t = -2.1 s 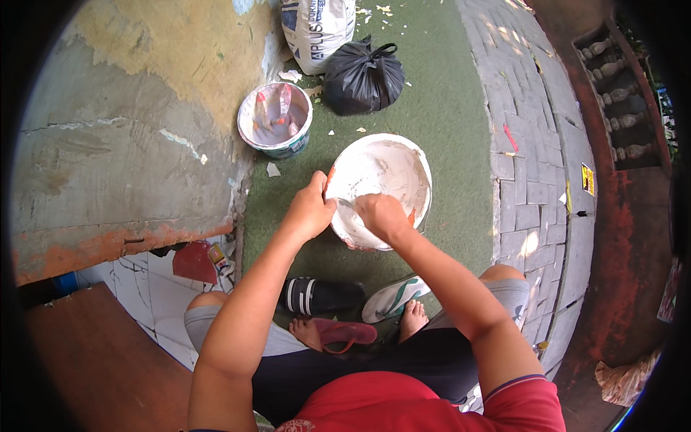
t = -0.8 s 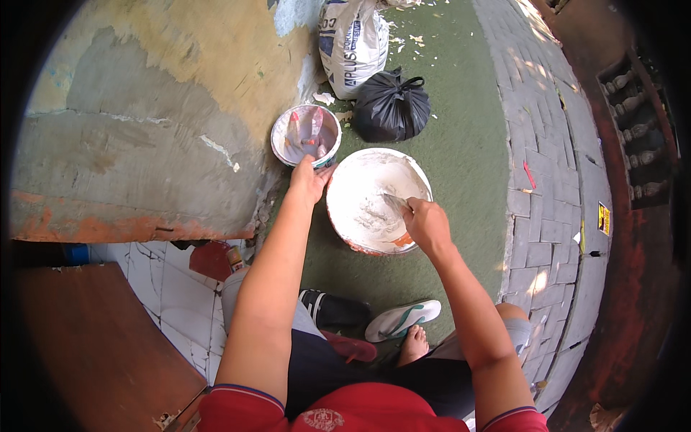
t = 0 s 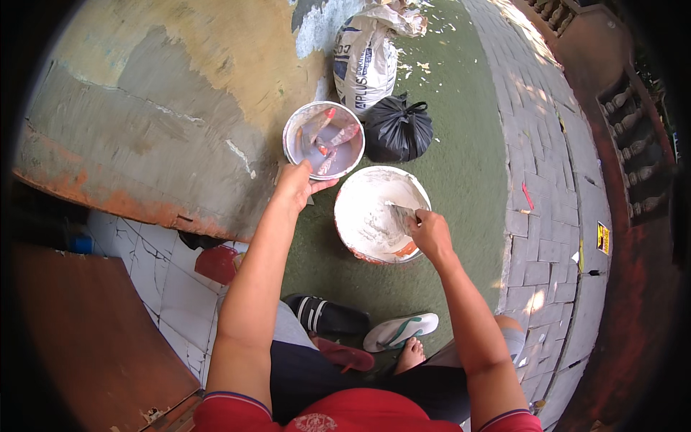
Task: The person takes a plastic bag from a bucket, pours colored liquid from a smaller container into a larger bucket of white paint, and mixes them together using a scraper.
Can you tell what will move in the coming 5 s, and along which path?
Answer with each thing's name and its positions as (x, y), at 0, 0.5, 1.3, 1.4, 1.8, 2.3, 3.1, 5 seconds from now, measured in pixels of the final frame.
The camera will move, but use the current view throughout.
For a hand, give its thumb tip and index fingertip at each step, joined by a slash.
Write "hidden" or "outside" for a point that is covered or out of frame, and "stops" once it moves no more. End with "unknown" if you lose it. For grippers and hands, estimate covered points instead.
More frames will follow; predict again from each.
small green and white bucket with tools: (324, 140) (341, 151) (350, 158) (351, 160) (356, 161) (357, 164) (358, 164) (311, 168)
left hand: (312, 164)/(320, 158) (321, 171)/(326, 164) (325, 178)/(322, 162) (326, 178)/(323, 162) (330, 182)/(323, 162) (330, 184)/(317, 160) (333, 186)/(311, 161) (302, 186)/(308, 180)
right hand: (410, 221)/(416, 223) (406, 222)/(414, 226) (398, 213)/(404, 221) (397, 212)/(402, 220) (396, 210)/(397, 216) (397, 208)/(397, 215) (397, 205)/(396, 212) (396, 216)/(402, 218)

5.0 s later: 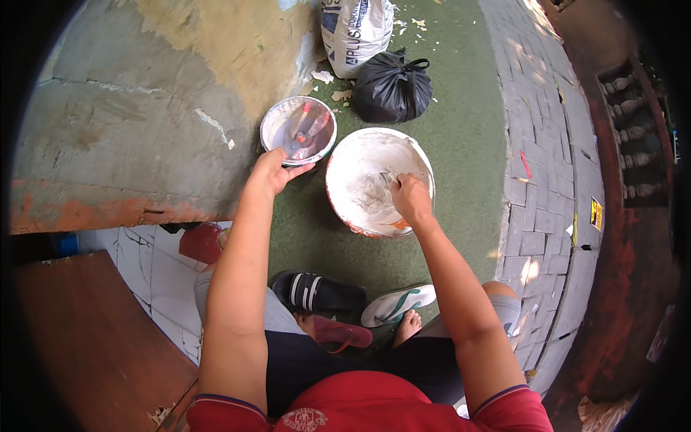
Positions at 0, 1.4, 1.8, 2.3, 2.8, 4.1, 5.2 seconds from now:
large orange bucket coated in white paint: (380, 183) (404, 204) (402, 206) (396, 203) stops
metal scraper: (392, 181) (388, 193) (404, 185) (387, 199) (377, 201) (396, 177) (380, 199)
left hand: (288, 152)/(294, 146) (359, 203)/(355, 185) (358, 206)/(352, 191) (352, 205)/(344, 192) stops
right hand: (393, 183)/(399, 185) (393, 202)/(392, 203) (411, 194)/(414, 194) (387, 207)/(394, 208) (387, 205)/(392, 207) (405, 181)/(405, 184) (385, 207)/(388, 207)

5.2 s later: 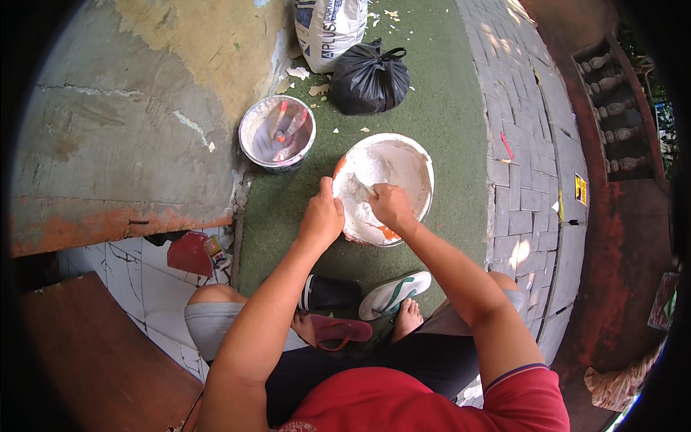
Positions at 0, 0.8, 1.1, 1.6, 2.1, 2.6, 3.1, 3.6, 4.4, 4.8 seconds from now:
large orange bucket coated in white paint: (382, 189) (381, 189) (381, 192) (378, 189) (367, 193) (368, 192) (369, 192) (370, 194) (375, 197) (379, 198)
metal scraper: (366, 190) (372, 183) (386, 184) (360, 206) (376, 189) (357, 184) (353, 182) (366, 180) (379, 190) (380, 194)
left hand: (338, 198)/(330, 183) (335, 198)/(327, 184) (336, 204)/(328, 189) (338, 215)/(328, 205) (349, 232)/(342, 240) (326, 212)/(324, 212) (327, 214)/(324, 214) (325, 195)/(325, 201) (342, 219)/(341, 218) (340, 218)/(335, 213)
right hand: (372, 197)/(375, 197) (389, 188)/(386, 187) (395, 189)/(403, 189) (367, 197)/(365, 201) (381, 187)/(381, 188) (367, 190)/(365, 190) (364, 188)/(362, 190) (379, 187)/(376, 187) (381, 187)/(390, 186) (383, 193)/(387, 191)

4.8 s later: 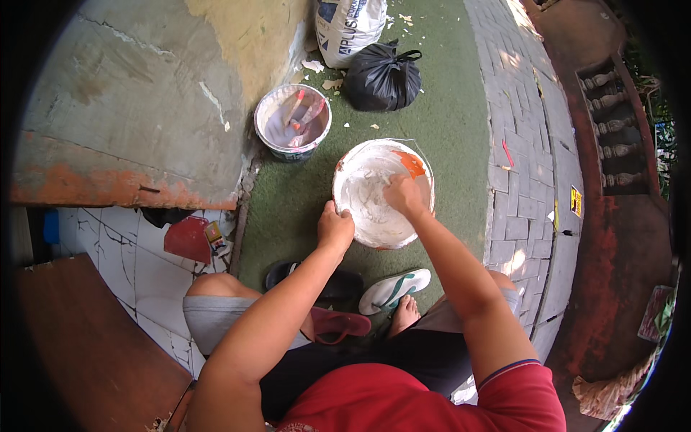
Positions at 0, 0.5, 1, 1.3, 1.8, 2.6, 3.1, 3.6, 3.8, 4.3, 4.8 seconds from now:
large orange bucket coated in white paint: (383, 193) (382, 194) (387, 195) (385, 197) (386, 194) (385, 194) (389, 192) (381, 161) stops
metal scraper: (383, 189) (365, 191) (380, 189) (392, 202) (377, 189) (387, 181) (370, 190) (379, 174) (380, 167) (375, 164) (376, 159)
left hand: (344, 210)/(339, 205) (348, 214)/(344, 210) (356, 224)/(349, 218) (346, 211)/(341, 208) (357, 222)/(353, 216) (347, 215)/(344, 210) (354, 214)/(354, 210) (352, 187)/(345, 187) (292, 161)/(289, 173) (345, 125)/(341, 133) (347, 148)/(334, 153)
right hand: (387, 189)/(390, 187) (368, 195)/(370, 197) (388, 192)/(392, 193) (399, 193)/(405, 194) (382, 194)/(384, 194) (392, 184)/(391, 185) (383, 192)/(380, 193) (388, 177)/(388, 177) (391, 175)/(393, 174) (388, 170)/(386, 172) (389, 162)/(388, 163)

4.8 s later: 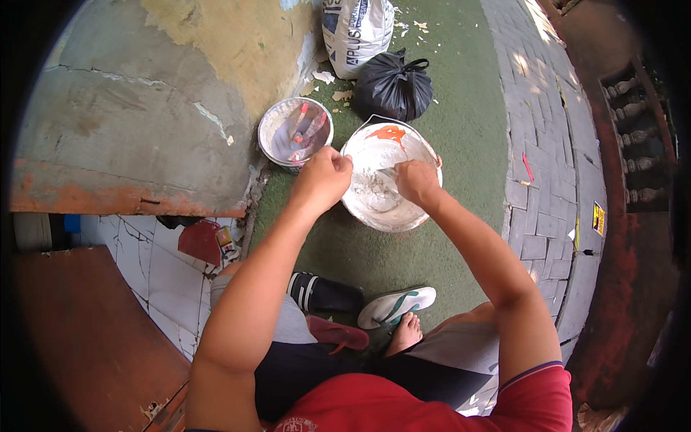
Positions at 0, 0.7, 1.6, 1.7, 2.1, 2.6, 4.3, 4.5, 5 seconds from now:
large orange bucket coated in white paint: (390, 177) (390, 175) (393, 176) (395, 176) (392, 176) (393, 176) (408, 170) (400, 167) (407, 168)
metal scraper: (388, 173) (386, 170) (396, 168) (389, 174) (384, 172) (371, 187) hidden hidden hidden
left hand: (349, 163)/(338, 167) (342, 184)/(340, 176) (348, 183)/(342, 172) (348, 183)/(342, 172) (348, 183)/(335, 169) (348, 183)/(337, 170) (389, 186)/(376, 184) (385, 184)/(367, 178) (381, 181)/(360, 175)
right hand: (401, 176)/(401, 177) (393, 172)/(391, 173) (402, 168)/(404, 168) (394, 174)/(395, 174) (393, 177)/(394, 178) (378, 191)/(384, 189) (402, 176)/(415, 177) (396, 179)/(407, 176) (386, 191)/(392, 189)

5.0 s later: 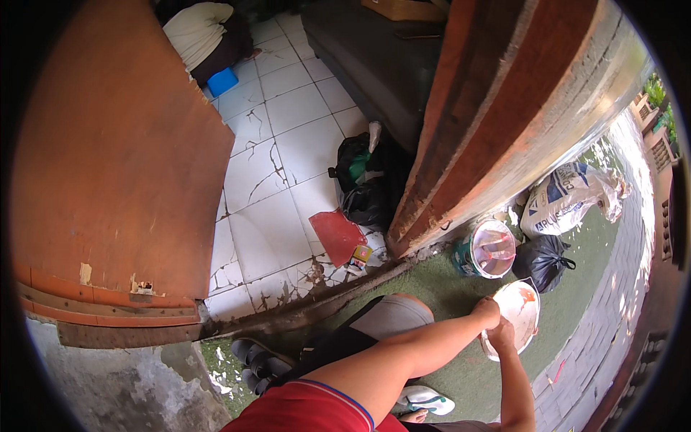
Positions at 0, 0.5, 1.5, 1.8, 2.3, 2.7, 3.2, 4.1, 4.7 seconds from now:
large orange bucket coated in white paint: (512, 319) (508, 319) (506, 319) (504, 318) (504, 319) (502, 319) (501, 320) (502, 323) (495, 323)
metal scraper: hidden hidden (482, 309) (504, 312) (496, 311) (501, 308) (503, 317) (497, 315) (492, 308)
left hand: (495, 315)/(484, 300) (486, 311)/(480, 295) (475, 311)/(476, 288) (476, 312)/(475, 289) (473, 311)/(474, 289) (471, 310)/(472, 288) (469, 308)/(473, 289) (478, 314)/(485, 292) (468, 310)/(474, 283)
right hand: (488, 322)/(490, 323) (495, 319)/(500, 320) (489, 314)/(489, 316) (506, 314)/(505, 316) (502, 314)/(500, 315) (501, 314)/(501, 316) (503, 320)/(502, 320) (499, 323)/(499, 322) (495, 316)/(493, 317)

